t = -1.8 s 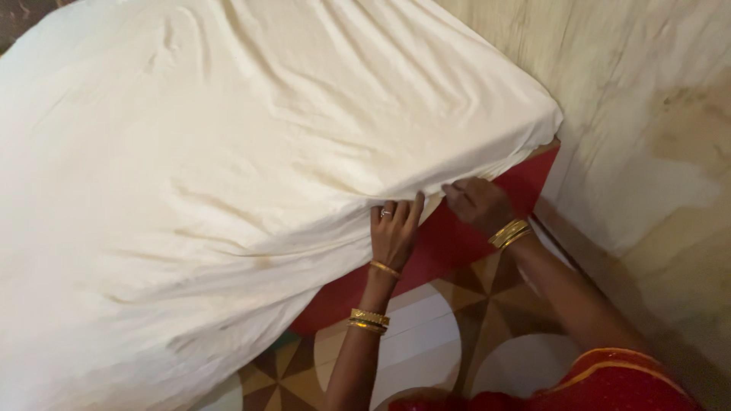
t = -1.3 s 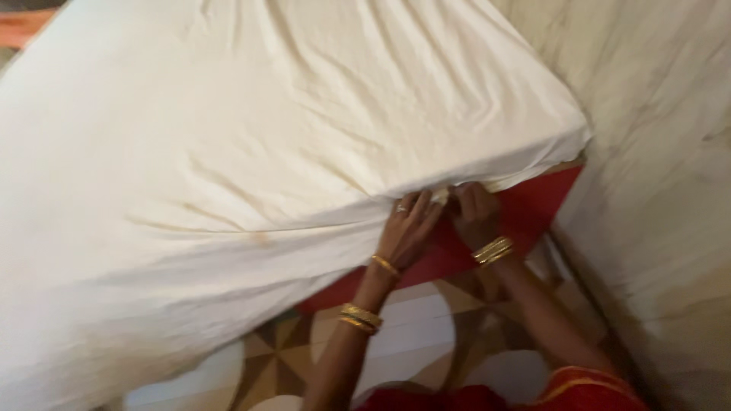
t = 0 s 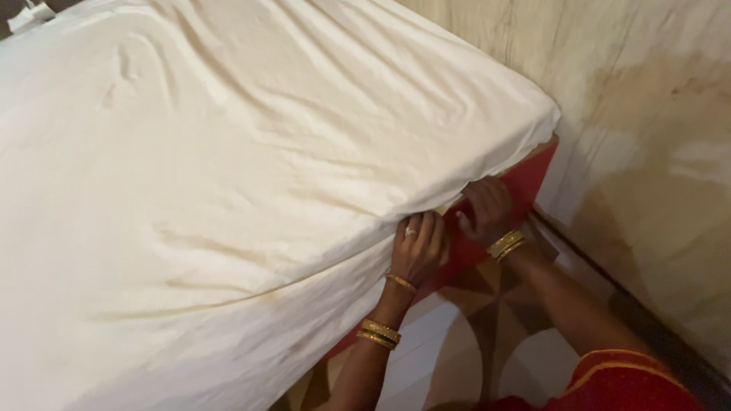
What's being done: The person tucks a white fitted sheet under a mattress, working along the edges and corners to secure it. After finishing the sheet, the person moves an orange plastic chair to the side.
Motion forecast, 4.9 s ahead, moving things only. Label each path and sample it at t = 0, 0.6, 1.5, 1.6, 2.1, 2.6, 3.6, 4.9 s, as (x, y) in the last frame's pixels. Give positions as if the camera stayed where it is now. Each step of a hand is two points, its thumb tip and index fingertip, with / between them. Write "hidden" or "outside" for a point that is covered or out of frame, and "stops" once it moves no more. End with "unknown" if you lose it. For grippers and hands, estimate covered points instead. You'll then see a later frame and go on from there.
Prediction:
white fitted sheet: (217, 194) (206, 192) (232, 182) (228, 184) (204, 200) (209, 192) (208, 213) (212, 207)
left hand: (440, 231)/(434, 215) (420, 229)/(422, 210) (429, 235)/(420, 215) (429, 235)/(418, 215) (378, 245)/(392, 233) (376, 244)/(379, 229) (369, 256)/(377, 239) (369, 261)/(360, 243)
right hand: (458, 209)/(465, 187) (447, 200)/(447, 195) (436, 220)/(438, 208) (433, 214)/(437, 209) (421, 222)/(424, 205) (406, 223)/(408, 219) (395, 231)/(393, 224) (372, 246)/(373, 239)

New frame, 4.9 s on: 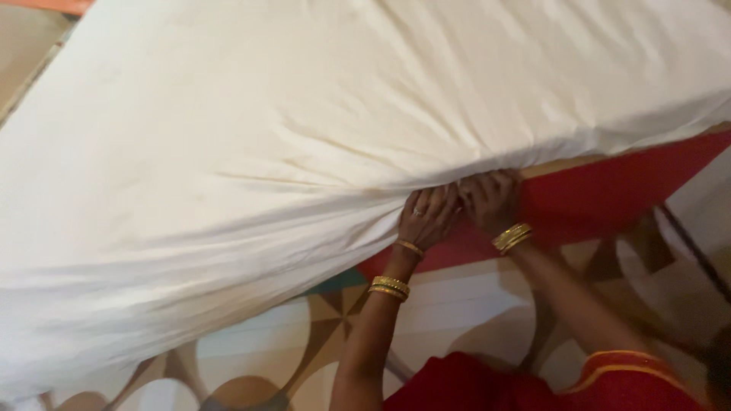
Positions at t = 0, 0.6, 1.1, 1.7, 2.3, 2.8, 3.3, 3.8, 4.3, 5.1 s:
white fitted sheet: (320, 114) (312, 118) (335, 103) (356, 103) (299, 111) (297, 118) (290, 128) (282, 109) (272, 130) (272, 115)
left hand: (457, 206)/(454, 183) (401, 201)/(402, 194) (420, 188)/(414, 181) (414, 204)/(416, 186) (389, 212)/(395, 193) (391, 205)/(388, 192) (350, 220)/(358, 202) (362, 211)/(360, 193) (362, 201)/(353, 190) (349, 208)/(358, 186)
right hand: (463, 192)/(467, 185) (432, 204)/(439, 192) (435, 182)/(440, 175) (438, 193)/(441, 187) (411, 204)/(414, 192) (398, 201)/(404, 189) (403, 201)/(402, 194) (377, 207)/(378, 190) (369, 197)/(375, 189) (394, 206)/(398, 181)

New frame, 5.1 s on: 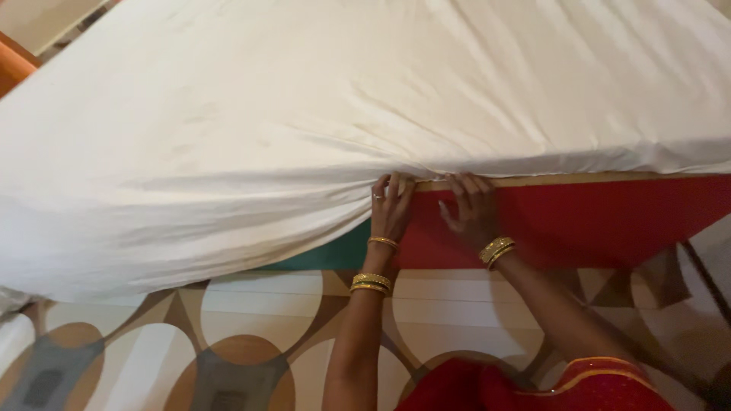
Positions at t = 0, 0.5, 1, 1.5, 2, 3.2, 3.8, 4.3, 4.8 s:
white fitted sheet: (343, 103) (339, 109) (334, 116) (328, 120) (333, 107) (320, 98) (341, 82) (373, 86) (397, 85)
left hand: (398, 199)/(410, 178) (398, 190)/(403, 173) (387, 187)/(390, 178) (392, 184)/(396, 170) (428, 202)/(420, 182) (464, 193)/(457, 179) (483, 203)/(474, 185) (498, 197)/(488, 179) (641, 196)/(637, 171)
right hand: (442, 201)/(450, 177) (432, 182)/(438, 177) (432, 178)/(437, 177) (417, 189)/(419, 173) (435, 198)/(437, 180) (470, 193)/(472, 177) (478, 185)/(487, 178) (500, 188)/(507, 174) (650, 187)/(672, 168)

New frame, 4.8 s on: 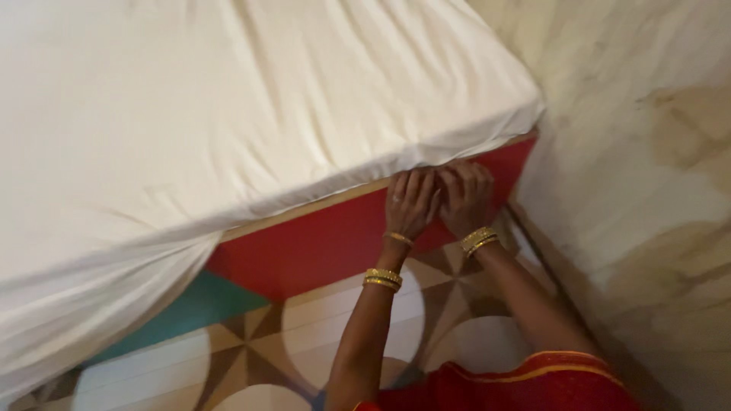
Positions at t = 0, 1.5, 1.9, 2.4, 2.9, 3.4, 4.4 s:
white fitted sheet: (194, 131) (227, 121) (277, 81) (225, 90) (231, 95) (233, 108) (233, 111)
left hand: (436, 192)/(427, 172) (480, 181)/(473, 158) (487, 156)/(474, 139) (481, 156)/(467, 139) (449, 184)/(437, 156) (443, 165)/(437, 147) (406, 180)/(389, 166)
right hand: (436, 185)/(443, 168) (489, 156)/(496, 144) (489, 136)/(493, 133) (477, 144)/(487, 139) (470, 154)/(470, 145) (442, 150)/(445, 149) (416, 172)/(418, 160)

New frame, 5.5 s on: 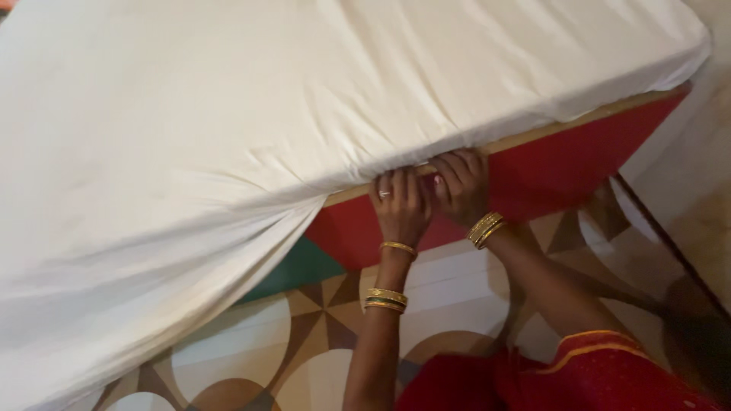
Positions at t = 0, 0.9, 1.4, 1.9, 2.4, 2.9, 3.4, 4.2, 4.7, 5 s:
white fitted sheet: (268, 114) (262, 142) (232, 127) (223, 117) (220, 139) (248, 126) (287, 107) (200, 140) (190, 161) (192, 150)
left hand: (423, 176)/(409, 170) (426, 191)/(413, 179) (364, 212)/(349, 195) (357, 209)/(351, 194) (364, 206)/(354, 192) (297, 225)/(302, 203) (286, 222)/(289, 207) (307, 226)/(301, 209) (298, 226)/(292, 213) (298, 213)/(288, 203)
right hand: (438, 174)/(434, 160) (427, 188)/(429, 179) (391, 205)/(389, 188) (344, 206)/(350, 188) (347, 199)/(349, 195) (346, 206)/(348, 203) (342, 200)/(351, 201) (351, 211)/(355, 202) (332, 213)/(335, 202) (331, 213)/(335, 195)

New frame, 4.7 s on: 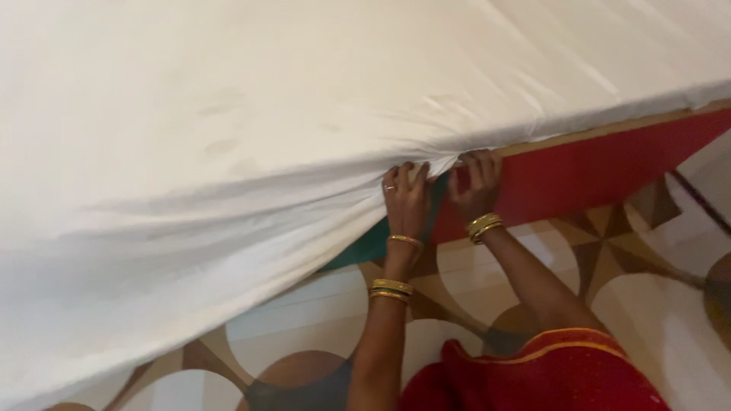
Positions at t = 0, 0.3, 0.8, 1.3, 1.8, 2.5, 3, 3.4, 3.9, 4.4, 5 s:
white fitted sheet: (314, 108) (325, 95) (382, 72) (366, 86) (337, 93) (358, 82) (346, 68) (327, 77) (328, 108) (316, 94) (278, 85)
left hand: (427, 181)/(424, 166) (422, 169)/(416, 157) (436, 163)/(433, 160) (448, 191)/(439, 174) (453, 177)/(439, 165) (475, 174)/(460, 155) (479, 170)/(456, 154) (472, 165)/(455, 148) (390, 185)/(387, 165) (341, 179)/(345, 165) (285, 178)/(289, 159)
right hand: (455, 170)/(463, 159) (453, 171)/(460, 152) (462, 166)/(461, 161) (448, 184)/(448, 173) (447, 172)/(449, 161) (465, 172)/(471, 153) (456, 164)/(458, 156) (448, 156)/(455, 152) (464, 151)/(468, 150) (381, 185)/(389, 151) (398, 167)/(390, 148)

